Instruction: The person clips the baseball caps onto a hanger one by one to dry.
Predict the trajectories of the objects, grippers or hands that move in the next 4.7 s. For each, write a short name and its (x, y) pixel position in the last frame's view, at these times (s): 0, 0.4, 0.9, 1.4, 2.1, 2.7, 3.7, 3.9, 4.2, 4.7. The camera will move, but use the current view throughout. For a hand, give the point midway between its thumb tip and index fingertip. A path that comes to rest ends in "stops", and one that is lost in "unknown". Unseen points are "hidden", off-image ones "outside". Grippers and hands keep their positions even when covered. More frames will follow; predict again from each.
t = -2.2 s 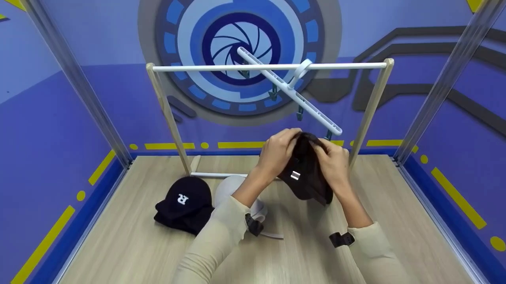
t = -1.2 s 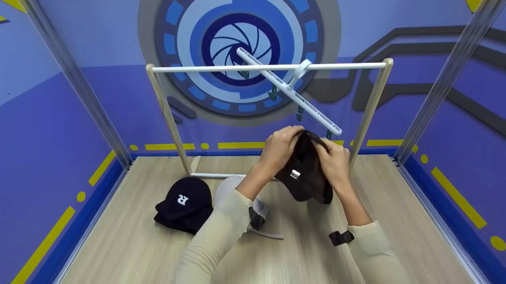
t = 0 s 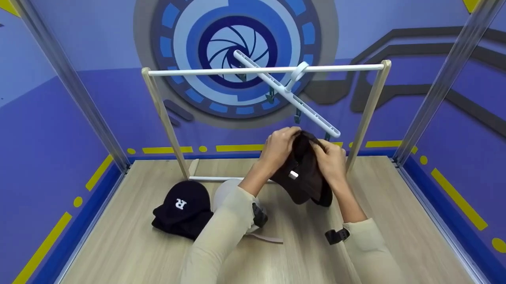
left hand: (302, 134) (303, 135) (303, 136) (303, 134) (297, 112) (302, 118) (306, 118) stops

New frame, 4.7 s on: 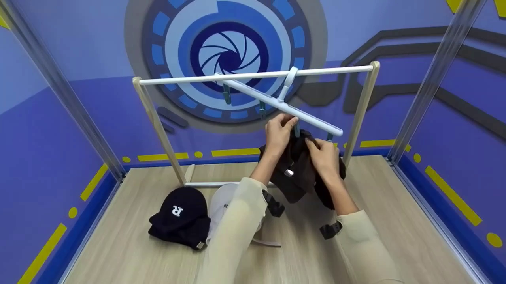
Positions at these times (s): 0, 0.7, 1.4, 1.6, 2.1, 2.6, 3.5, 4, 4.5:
dark brown baseball cap: (295, 166) (296, 165) (296, 163) (296, 162) (294, 160) (296, 159) (296, 156) (288, 147) (288, 147)
left hand: (300, 120) (299, 121) (296, 121) (296, 121) (292, 122) (292, 134) (288, 155) (281, 173) (276, 187)
right hand: (312, 148) (308, 144) (308, 143) (309, 144) (310, 149) (314, 151) (309, 160) (303, 174) (288, 193)

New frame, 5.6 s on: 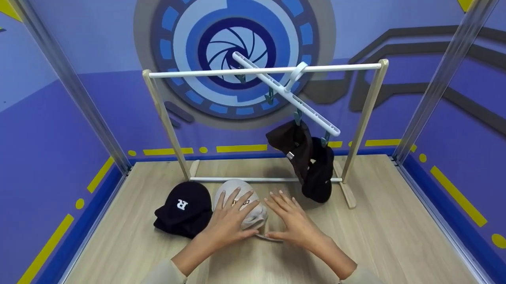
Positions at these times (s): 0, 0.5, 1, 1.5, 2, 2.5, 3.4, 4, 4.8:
left hand: (261, 218) (247, 226) (243, 223) (237, 224) (235, 225) (230, 221) (230, 216) (231, 212) (233, 201)
right hand: (268, 219) (257, 225) (250, 226) (249, 224) (252, 222) (254, 219) (252, 221) (252, 219) (256, 207)

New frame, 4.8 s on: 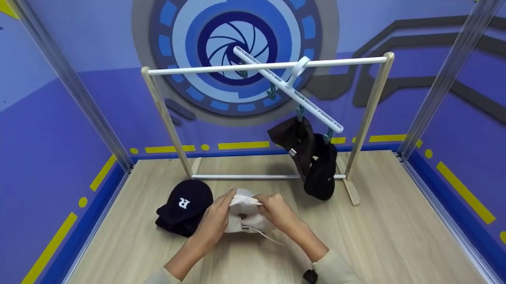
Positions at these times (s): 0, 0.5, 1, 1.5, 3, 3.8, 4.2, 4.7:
white baseball cap with lettering: (245, 211) (248, 211) (249, 208) (250, 207) (260, 207) (261, 204) (260, 200) (267, 199)
left hand: (235, 200) (237, 195) (239, 192) (241, 191) (251, 189) (253, 185) (255, 180) (261, 179)
right hand: (259, 205) (258, 200) (259, 197) (262, 196) (269, 191) (270, 189) (268, 189) (273, 184)

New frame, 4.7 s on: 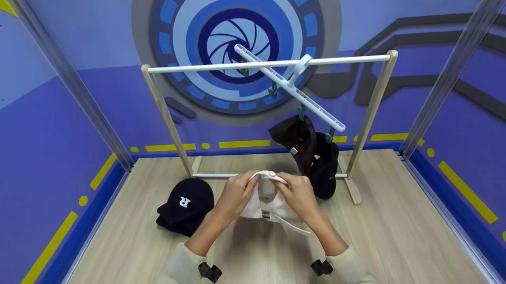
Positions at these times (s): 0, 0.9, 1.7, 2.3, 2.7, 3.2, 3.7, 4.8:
white baseball cap with lettering: (268, 198) (272, 192) (274, 179) (277, 173) (278, 168) (277, 164) (279, 161) (280, 151)
left hand: (263, 178) (271, 171) (273, 158) (275, 152) (278, 145) (277, 142) (278, 138) (282, 124)
right hand: (274, 183) (278, 177) (279, 164) (284, 154) (286, 149) (285, 146) (286, 143) (291, 131)

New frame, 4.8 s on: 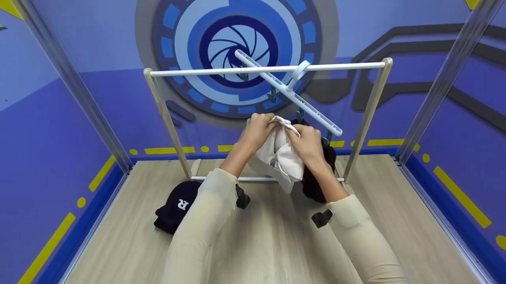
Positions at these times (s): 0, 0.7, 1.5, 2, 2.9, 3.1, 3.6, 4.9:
light blue clip hanger: (288, 92) (288, 92) (288, 92) (288, 92) (290, 98) (292, 100) stops
left hand: (281, 128) (280, 117) (269, 94) (274, 96) (277, 105) (278, 107) (280, 111) (282, 114)
right hand: (289, 134) (296, 133) (299, 136) (297, 138) (297, 141) (298, 142) (299, 146) (297, 137)

